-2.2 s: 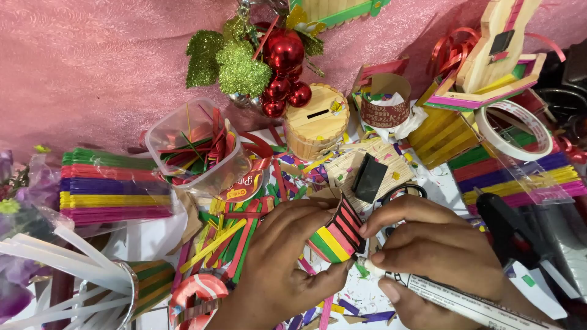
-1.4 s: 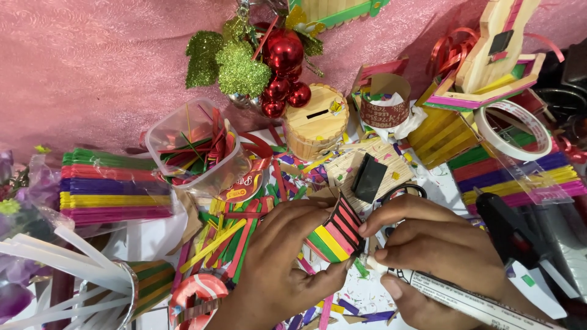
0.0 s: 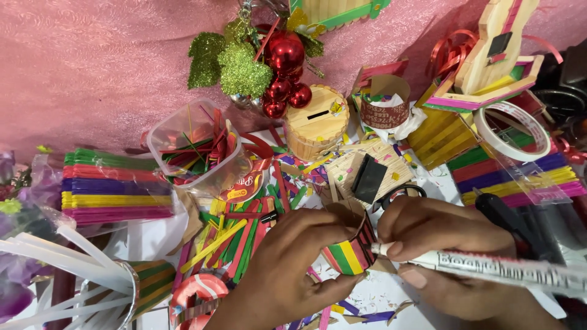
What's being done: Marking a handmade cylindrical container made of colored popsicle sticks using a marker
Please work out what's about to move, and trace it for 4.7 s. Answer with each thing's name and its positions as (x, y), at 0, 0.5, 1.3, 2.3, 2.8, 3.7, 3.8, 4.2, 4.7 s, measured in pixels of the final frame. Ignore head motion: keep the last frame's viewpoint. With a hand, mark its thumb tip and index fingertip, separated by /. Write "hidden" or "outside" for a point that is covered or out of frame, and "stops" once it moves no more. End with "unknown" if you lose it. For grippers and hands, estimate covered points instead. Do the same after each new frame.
white board marker: (486, 268) (475, 261) (471, 264) (472, 269) (473, 270) (472, 271) (472, 270) (472, 274) (471, 275)
left hand: (360, 276)/(350, 234) (356, 285)/(355, 240) (356, 283)/(361, 240) (360, 283)/(361, 240) (360, 282)/(362, 240) (362, 282)/(359, 238) (360, 283)/(356, 239) (360, 281)/(356, 236) (358, 282)/(353, 233)
right hand: (406, 274)/(389, 253) (391, 270)/(377, 243) (387, 267)/(375, 245) (386, 275)/(376, 252) (386, 277)/(377, 256) (385, 279)/(375, 256) (385, 276)/(375, 256) (384, 279)/(372, 261) (383, 279)/(370, 261)

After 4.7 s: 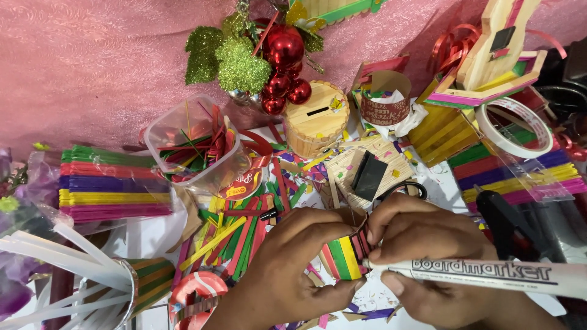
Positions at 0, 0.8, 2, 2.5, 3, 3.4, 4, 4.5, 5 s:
white board marker: (473, 273) (472, 274) (476, 276) (475, 277) (476, 271) (477, 264) (479, 261) stops
right hand: (383, 278)/(371, 259) (380, 279)/(374, 262) (386, 281)/(380, 270) (386, 281)/(380, 270) (390, 276)/(380, 258) (391, 267)/(382, 250) (391, 265)/(384, 246) (391, 258)/(383, 236) (391, 260)/(384, 237)

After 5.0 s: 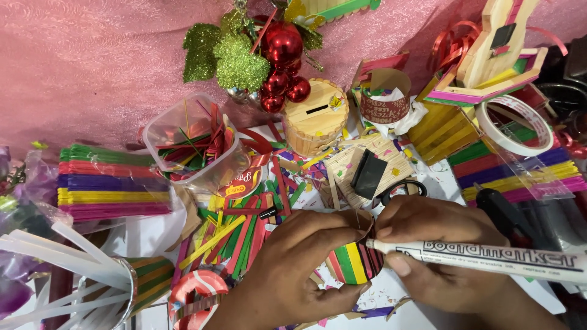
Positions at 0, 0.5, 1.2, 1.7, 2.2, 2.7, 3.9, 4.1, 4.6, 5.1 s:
striped popsicle stick cylinder: (354, 252) (360, 256) (350, 235) stops
white board marker: (478, 258) (499, 249) (490, 260) (475, 266) (473, 271) (480, 265) (483, 264) stops
left hand: (365, 281)/(362, 234) (367, 292)/(363, 231) (364, 269)/(343, 221) (363, 263)/(349, 222) (361, 263)/(349, 222) (361, 262)/(346, 222) (360, 263)/(346, 220) (365, 268)/(347, 222) stops
right hand: (391, 258)/(383, 236) (430, 258)/(415, 234) (403, 255)/(394, 229) (388, 259)/(381, 230) (384, 255)/(380, 231) (390, 251)/(380, 228) (392, 256)/(384, 230) stops

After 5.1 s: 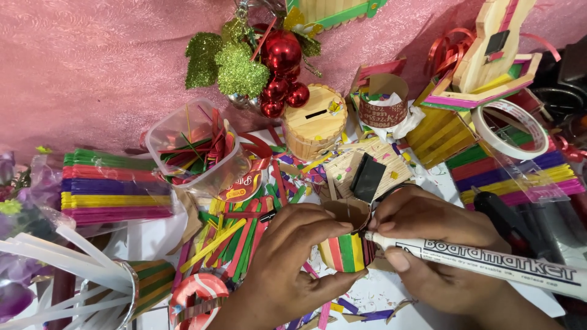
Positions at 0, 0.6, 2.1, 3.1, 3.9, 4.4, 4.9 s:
white board marker: (478, 261) (476, 265) (474, 270) (472, 276) (471, 280) (471, 281) (470, 272)
left hand: (363, 269)/(346, 226) (363, 269)/(345, 224) (364, 271)/(344, 224) (361, 271)/(341, 221) stops
right hand: (393, 255)/(383, 233) (387, 263)/(379, 242) (388, 268)/(378, 244) (383, 275)/(373, 254) (382, 276)/(370, 261) (380, 278)/(368, 262) (382, 269)/(371, 251)

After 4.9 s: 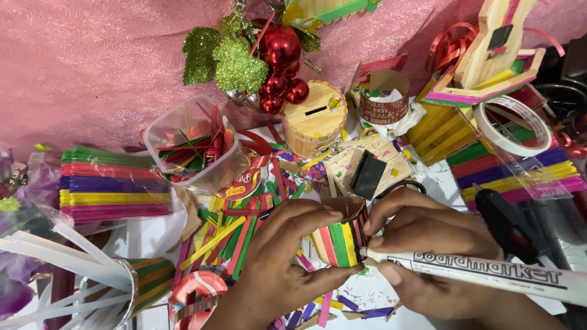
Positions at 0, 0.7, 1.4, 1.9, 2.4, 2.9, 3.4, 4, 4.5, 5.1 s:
right hand: (383, 267)/(371, 250) (384, 273)/(371, 258) (378, 278)/(365, 260) (380, 277)/(369, 261) (380, 277)/(369, 262) (381, 279)/(369, 260) (381, 278)/(371, 262) (380, 282)/(368, 263) (376, 275)/(368, 255) (376, 275)/(369, 258)

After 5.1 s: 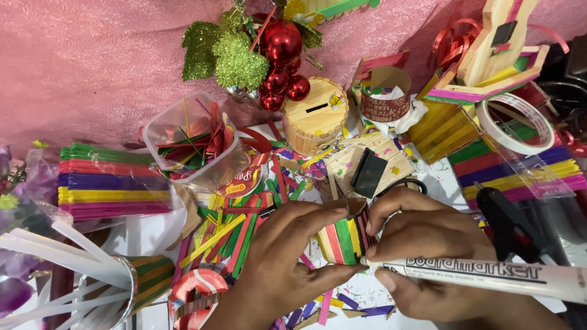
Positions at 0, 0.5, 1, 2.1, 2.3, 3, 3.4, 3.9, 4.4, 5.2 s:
white board marker: (468, 272) (471, 258) (471, 256) (478, 247) (480, 244) (481, 247) (480, 247) (479, 249) (480, 256) (476, 271)
left hand: (359, 267)/(340, 211) (366, 269)/(344, 215) (369, 270)/(349, 219) (369, 273)/(349, 221) (368, 273)/(349, 221) (369, 275)/(348, 221) (368, 273)/(347, 221) (369, 274)/(348, 222) (368, 274)/(347, 220) (362, 271)/(339, 216)
right hand: (377, 274)/(370, 257) (381, 259)/(372, 235) (383, 258)/(376, 237) (392, 245)/(384, 222) (394, 239)/(387, 219) (394, 247)/(385, 228) (393, 247)/(383, 228) (393, 249)/(380, 231) (391, 261)/(379, 244) (386, 275)/(377, 257)

